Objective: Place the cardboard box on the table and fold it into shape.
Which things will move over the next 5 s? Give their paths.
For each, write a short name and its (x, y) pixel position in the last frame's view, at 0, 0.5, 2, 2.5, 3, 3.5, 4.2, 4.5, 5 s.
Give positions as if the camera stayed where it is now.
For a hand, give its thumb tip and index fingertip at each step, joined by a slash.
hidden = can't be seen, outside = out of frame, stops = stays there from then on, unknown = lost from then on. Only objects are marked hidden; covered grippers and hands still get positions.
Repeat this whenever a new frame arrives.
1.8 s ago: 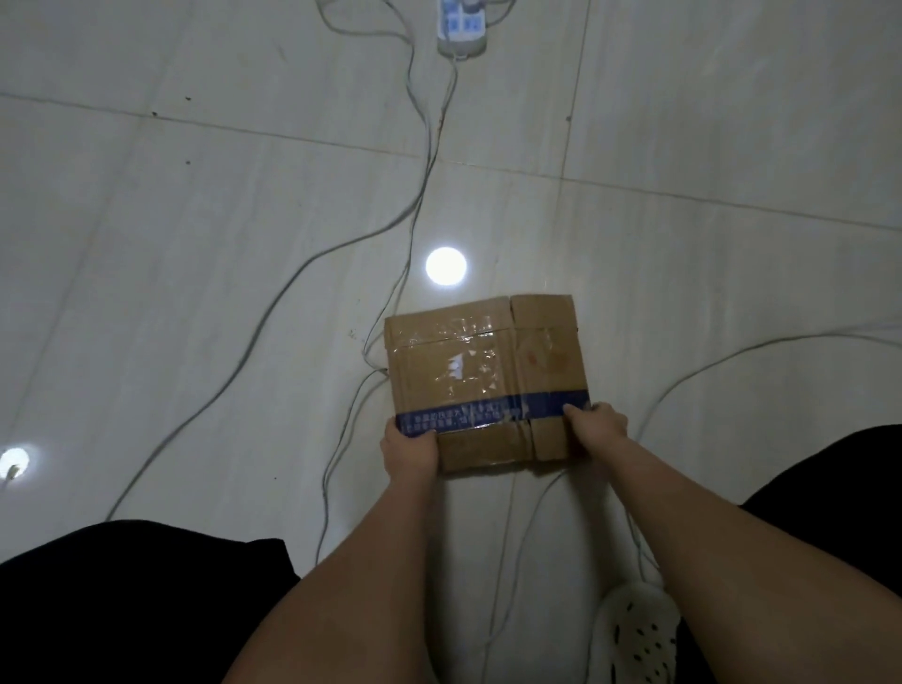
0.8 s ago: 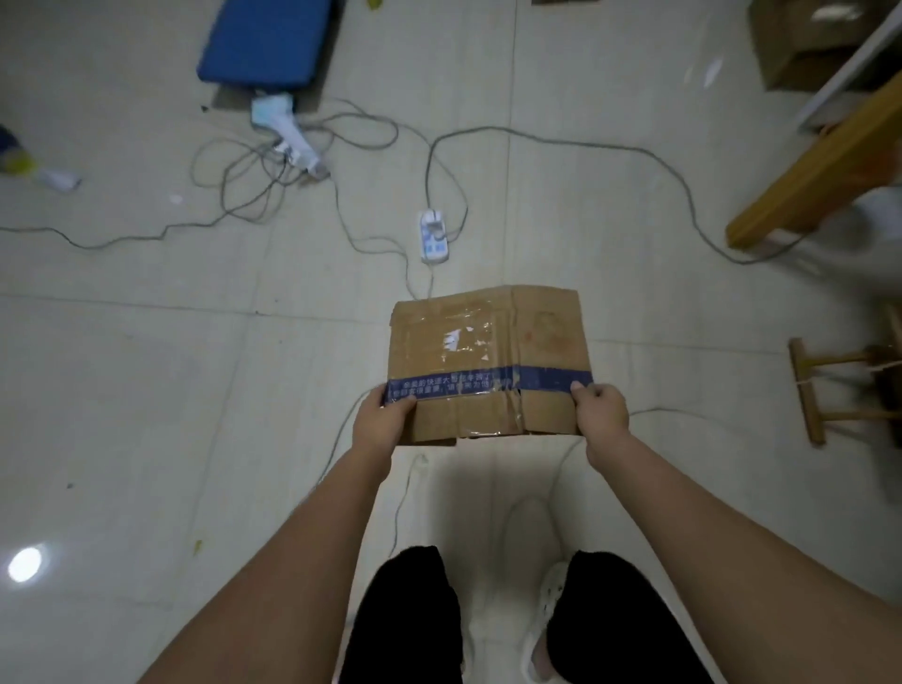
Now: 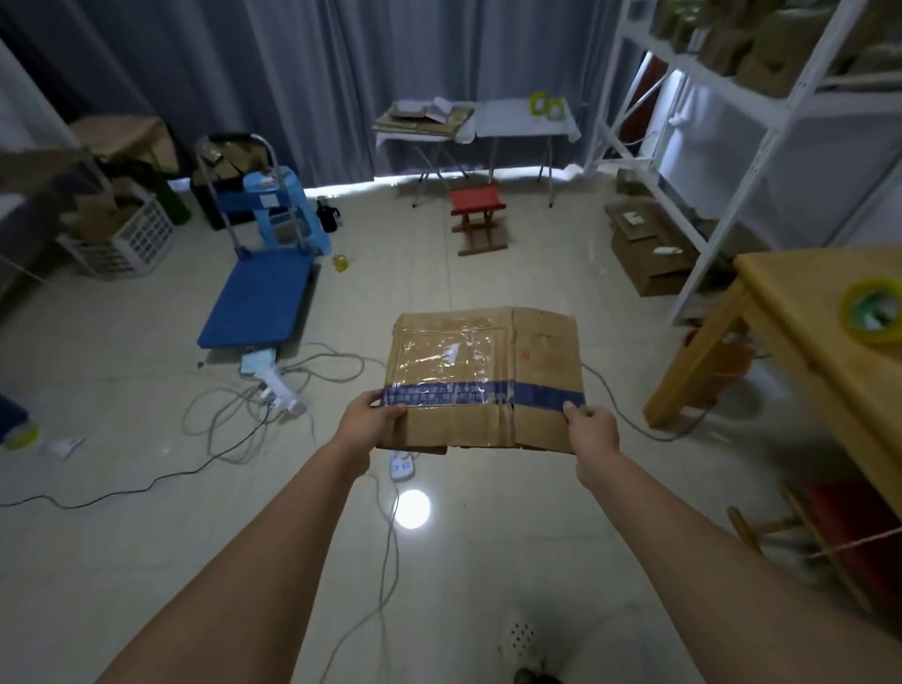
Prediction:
brown cardboard box with blue stripe: (483, 379) (525, 263) (537, 92) (526, 70) (515, 53) (514, 54) (494, 54) (484, 59) (494, 72)
left hand: (402, 405)/(392, 390) (461, 277)/(451, 273) (502, 99)/(499, 102) (495, 81)/(492, 84) (487, 65)/(486, 64) (490, 59)/(485, 63) (471, 62)/(467, 64) (461, 65)/(458, 66) (474, 79)/(473, 79)
right hand: (569, 402)/(570, 415) (592, 281)/(591, 292) (572, 99)/(570, 104) (554, 77)/(556, 72) (541, 57)/(543, 56) (539, 58)/(541, 61) (516, 56)/(517, 59) (503, 59)/(504, 65) (513, 73)/(514, 78)

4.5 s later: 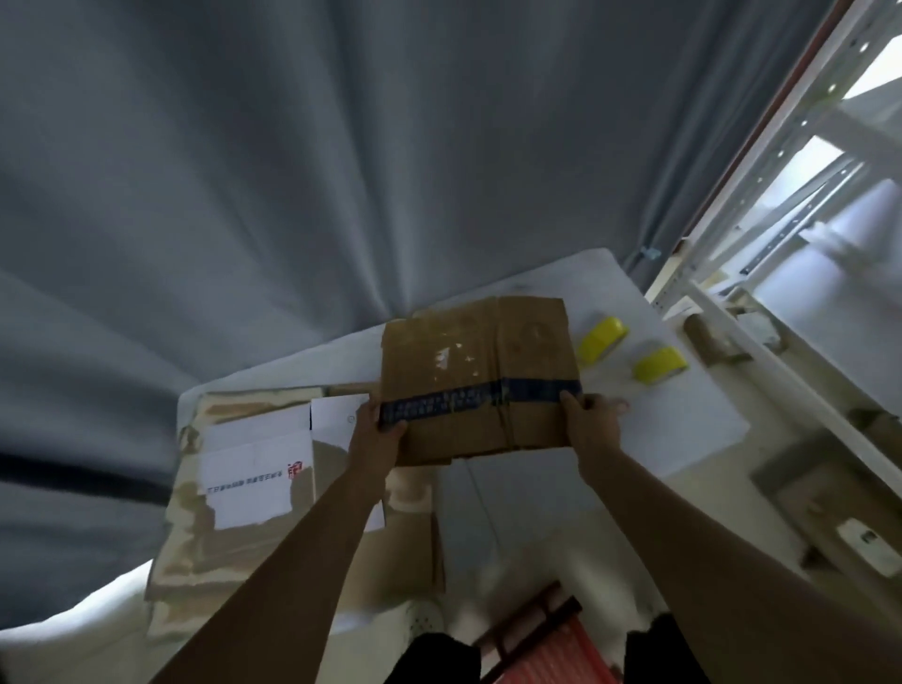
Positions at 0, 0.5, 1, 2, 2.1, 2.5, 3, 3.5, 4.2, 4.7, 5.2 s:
brown cardboard box with blue stripe: (479, 379) (488, 338) (496, 322) (526, 436) (527, 438) (525, 427) (527, 430) (530, 439) (532, 451) (540, 464) (538, 469)
left hand: (401, 421)/(384, 401) (432, 376)/(424, 363) (473, 362)/(459, 329) (490, 407)/(464, 395) (484, 410)/(464, 383) (483, 388)/(478, 376) (508, 413)/(501, 374) (509, 415)/(513, 390) (516, 450)/(494, 428) (524, 482)/(518, 489) (523, 498)/(512, 491)
right hand: (567, 392)/(572, 404) (553, 337)/(558, 348) (552, 328)/(547, 333) (570, 383)/(581, 399) (573, 384)/(581, 400) (563, 371)/(567, 385) (561, 368)/(560, 373) (550, 380)/(534, 390) (566, 394)/(540, 381) (591, 408)/(581, 400) (579, 411)/(570, 400)

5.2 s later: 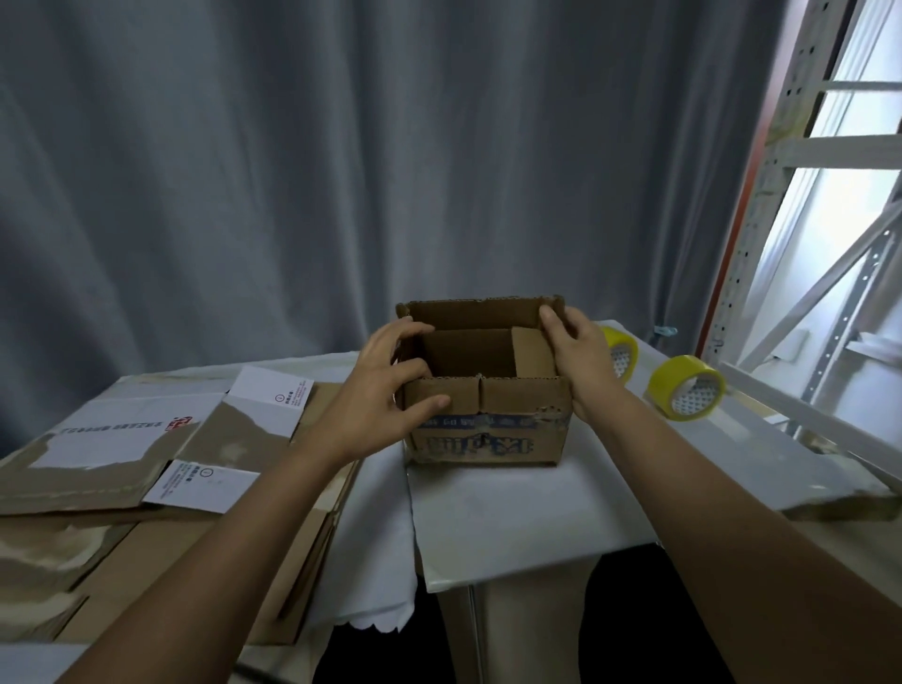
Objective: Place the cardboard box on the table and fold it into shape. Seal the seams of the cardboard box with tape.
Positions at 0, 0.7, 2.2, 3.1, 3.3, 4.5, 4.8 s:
brown cardboard box with blue stripe: (483, 386) (511, 391) (525, 385) (523, 385) (522, 387) (519, 395) (532, 384)
left hand: (447, 393)/(435, 393) (459, 420)/(441, 417) (489, 384)/(493, 380) (506, 372)/(497, 333) (515, 384)/(499, 332) (539, 381)/(525, 339) (549, 362)/(535, 332)
right hand: (541, 303)/(534, 309) (581, 303)/(575, 313) (576, 326)/(566, 328) (578, 337)/(559, 333) (570, 330)/(560, 333) (601, 337)/(589, 350) (625, 371)/(622, 365)

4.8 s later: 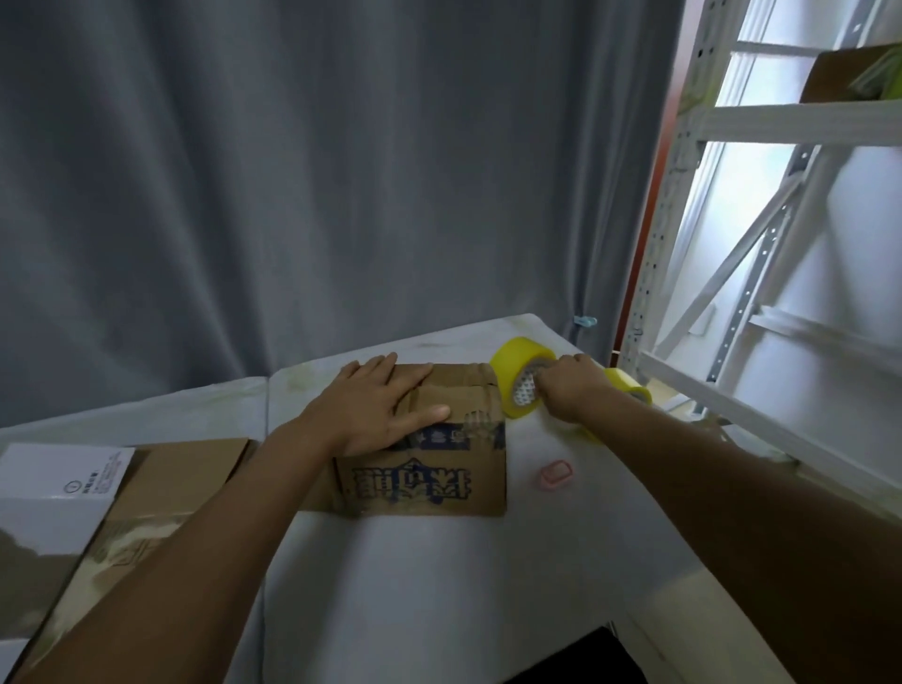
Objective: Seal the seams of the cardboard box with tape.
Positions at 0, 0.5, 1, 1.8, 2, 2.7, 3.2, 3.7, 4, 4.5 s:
brown cardboard box with blue stripe: (423, 439) (425, 436) (427, 437) (423, 457) (416, 459) stops
yellow tape roll: (624, 392) (626, 401) (611, 421) (492, 390) (489, 390) (416, 390) (411, 380) (408, 386) (410, 386) (393, 382)
left hand: (441, 411)/(428, 360) (440, 409)/(431, 361) (439, 410)/(431, 361) (440, 439)/(420, 372) (387, 450)/(361, 367) (371, 457)/(346, 375) (368, 448)/(349, 376) (277, 355)/(306, 379) (328, 357)/(334, 383) (329, 372)/(325, 388)
right hand: (541, 391)/(538, 382) (550, 428)/(561, 398) (576, 410)/(578, 392) (441, 333)/(438, 342) (435, 336)/(434, 344) (358, 352)/(363, 356) (350, 354)/(358, 358) (349, 364)/(353, 367) (347, 363)/(354, 367) (339, 337)/(374, 331)

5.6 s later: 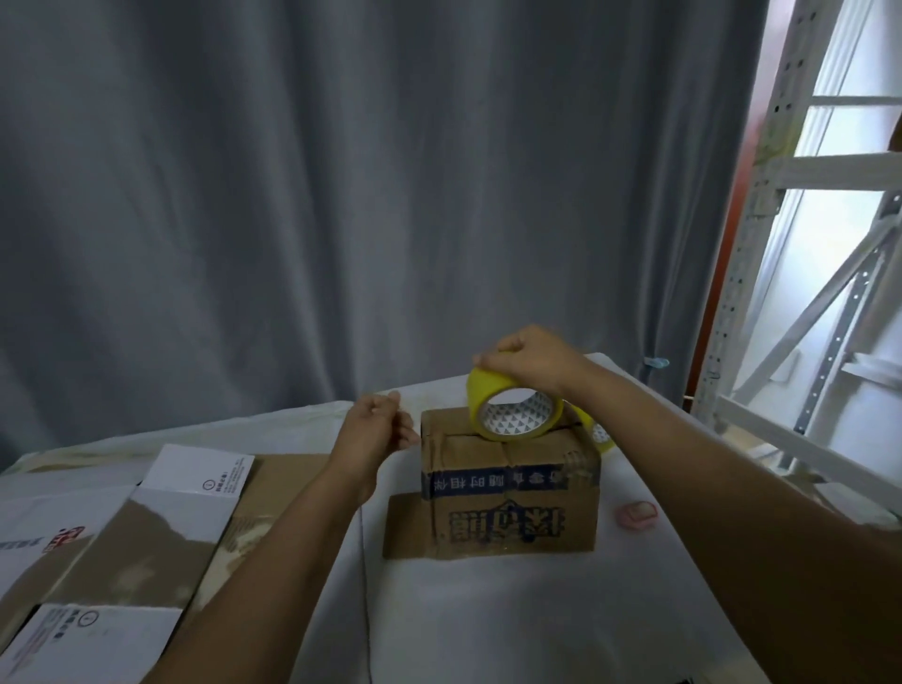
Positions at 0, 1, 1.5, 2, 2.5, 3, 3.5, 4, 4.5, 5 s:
brown cardboard box with blue stripe: (509, 482) (509, 482) (509, 482) (509, 480) (491, 489) stops
yellow tape roll: (516, 403) (503, 408) (505, 408) (502, 405) (483, 402) (508, 399) (557, 411) (604, 410) (619, 429) (617, 457)
left hand: (394, 395)/(401, 405) (401, 440)/(399, 458) (413, 469)/(394, 470) (468, 479)/(449, 410) (463, 481)/(467, 393) (466, 475)/(467, 412) stops
right hand: (470, 357)/(497, 376) (453, 371)/(488, 381) (451, 366)/(482, 384) (449, 357)/(492, 382) (488, 354)/(484, 400) (489, 330)/(536, 359) (507, 351)/(563, 369) (540, 374)/(577, 382) (551, 393)/(593, 408) (554, 416)/(615, 426)

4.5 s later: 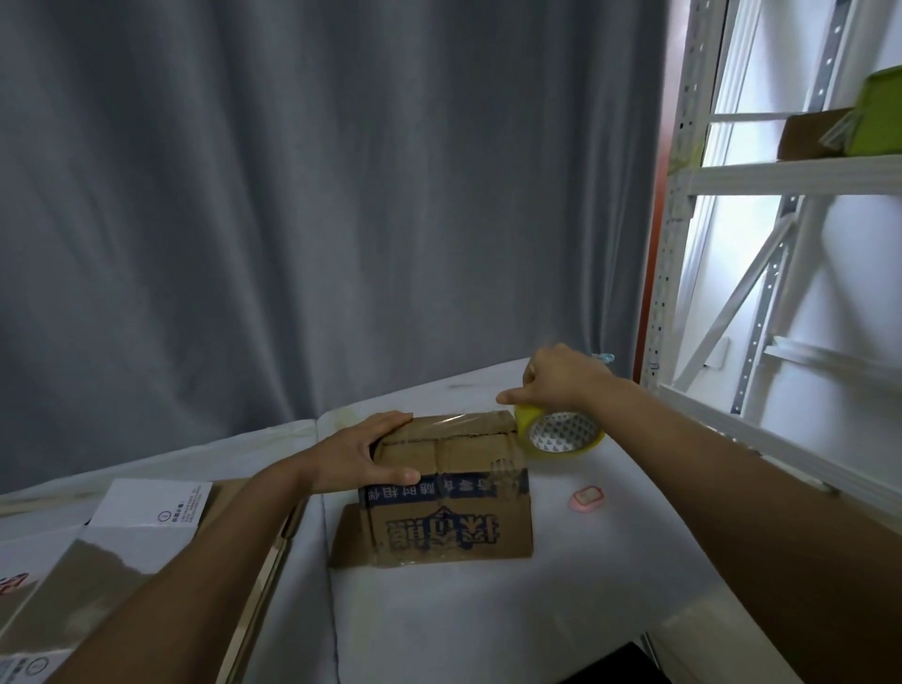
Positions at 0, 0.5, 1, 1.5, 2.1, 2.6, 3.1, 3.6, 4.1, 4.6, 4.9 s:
brown cardboard box with blue stripe: (447, 488) (447, 488) (446, 486) (434, 481) (421, 478) (413, 460) (417, 463) (418, 464) (419, 459) (431, 452) (437, 447)
yellow tape roll: (560, 422) (560, 447) (563, 462) (550, 481) (512, 503) (458, 504) (471, 527) (473, 545) (465, 540) stops
small pink cutter: (586, 498) (586, 498) (586, 498) (586, 498) (586, 498) (586, 498) (586, 498) (586, 498) (559, 482) (530, 464) (510, 420)
left hand: (418, 474)/(414, 412) (419, 473)/(415, 414) (425, 474)/(416, 411) (425, 480)/(431, 412) (461, 497)/(445, 424) (409, 470)/(433, 418) (415, 435)/(440, 422) (449, 452)/(439, 419) (452, 456)/(440, 418) (447, 458)/(448, 416) (443, 456)/(452, 421)
right hand: (495, 394)/(535, 404) (500, 415)/(554, 419) (501, 422)/(501, 412) (491, 426)/(503, 433) (493, 434)/(494, 444) (451, 438)/(470, 454) (450, 489)/(446, 520) (464, 509)/(451, 532) (572, 493)/(549, 477) (528, 475)/(516, 470) (512, 417)/(500, 424)

